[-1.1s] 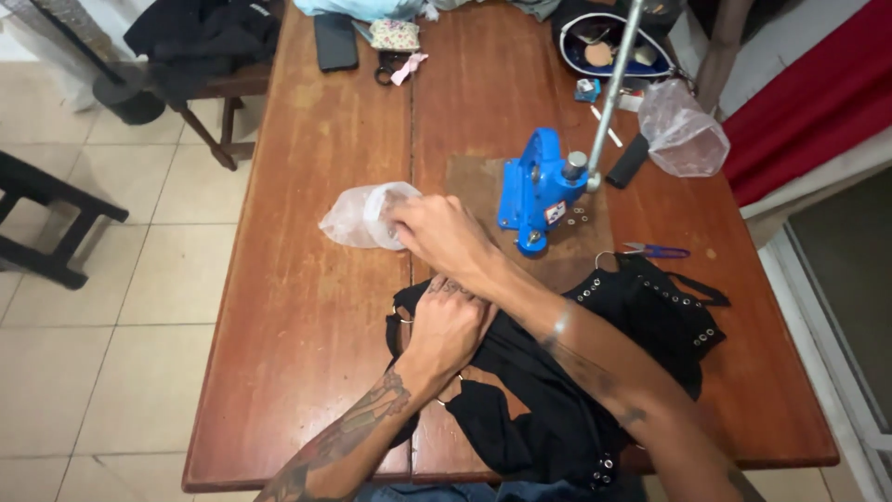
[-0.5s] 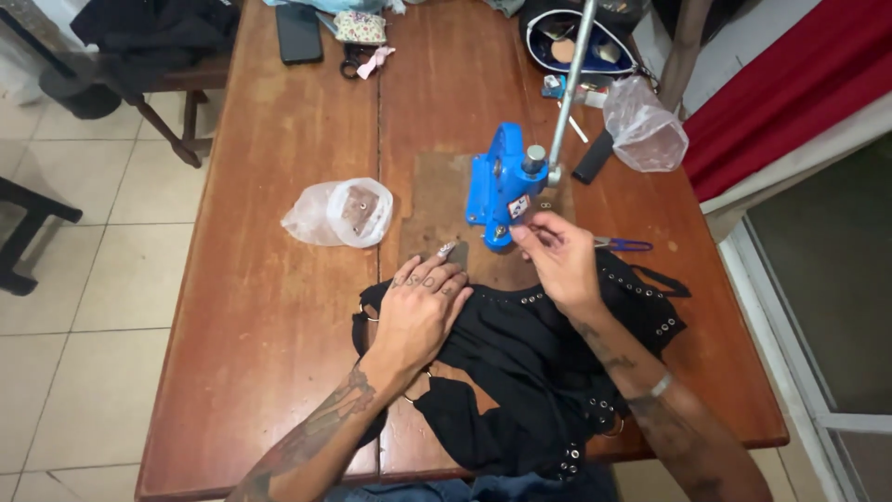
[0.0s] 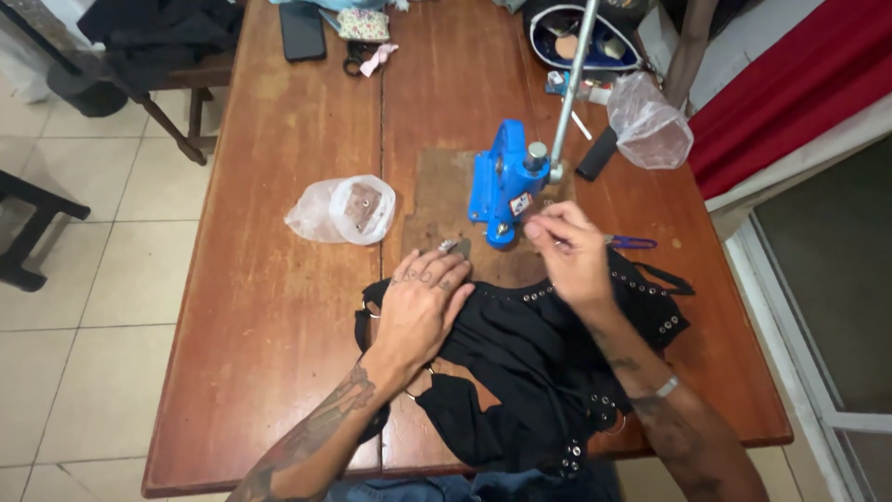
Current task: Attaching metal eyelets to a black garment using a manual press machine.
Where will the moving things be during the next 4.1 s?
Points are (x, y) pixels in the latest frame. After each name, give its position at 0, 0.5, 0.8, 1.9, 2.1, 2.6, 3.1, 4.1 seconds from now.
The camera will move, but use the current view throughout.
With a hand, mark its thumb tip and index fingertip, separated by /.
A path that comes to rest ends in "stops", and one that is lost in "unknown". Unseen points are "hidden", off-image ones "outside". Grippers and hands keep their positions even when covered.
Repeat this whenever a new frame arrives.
black garment with eyelets: (523, 357) (535, 356) (540, 353) (527, 326) (527, 326) (532, 329) (546, 325) (525, 329)
left hand: (474, 285)/(471, 264) (495, 291)/(491, 286) (505, 272)/(496, 262) (492, 229)/(485, 231) (489, 231)/(478, 227) (505, 244)/(502, 219) (496, 259)/(485, 218) (496, 269)/(501, 230)
right hand: (522, 226)/(521, 229) (526, 294)/(530, 286) (523, 262)/(518, 255) (497, 224)/(515, 191) (499, 227)/(516, 195) (521, 232)/(527, 206) (558, 211)/(578, 200) (519, 215)/(525, 218)

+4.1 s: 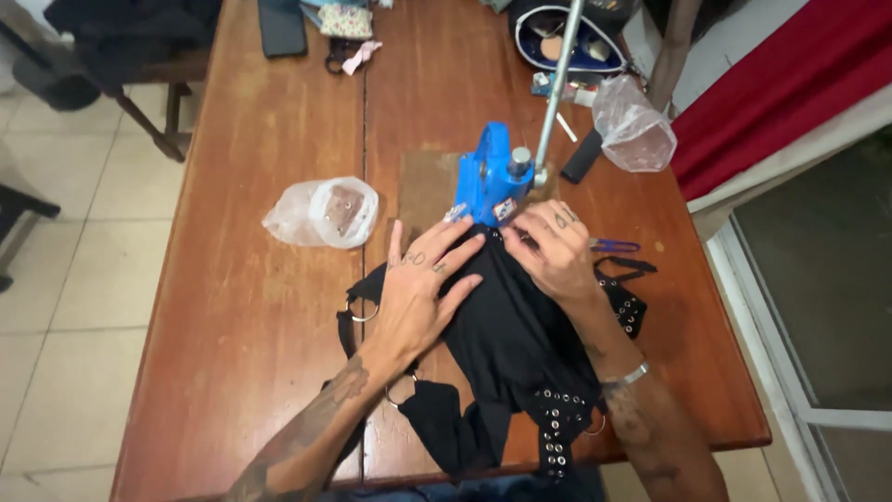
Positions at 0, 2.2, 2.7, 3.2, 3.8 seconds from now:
black garment with eyelets: (509, 342) (523, 329) (522, 306) (518, 334) (514, 335)
metal lever of blue eyelet press: (560, 77) (543, 295) (525, 278) (551, 57) (549, 64)
left hand: (480, 278)/(485, 239) (565, 480)/(597, 448) (529, 462)/(560, 434) outside (459, 228)/(450, 241)
right hand: (504, 223)/(510, 226) (496, 243)/(519, 233) (503, 232)/(500, 217) (507, 254)/(496, 231) (489, 232)/(486, 228)

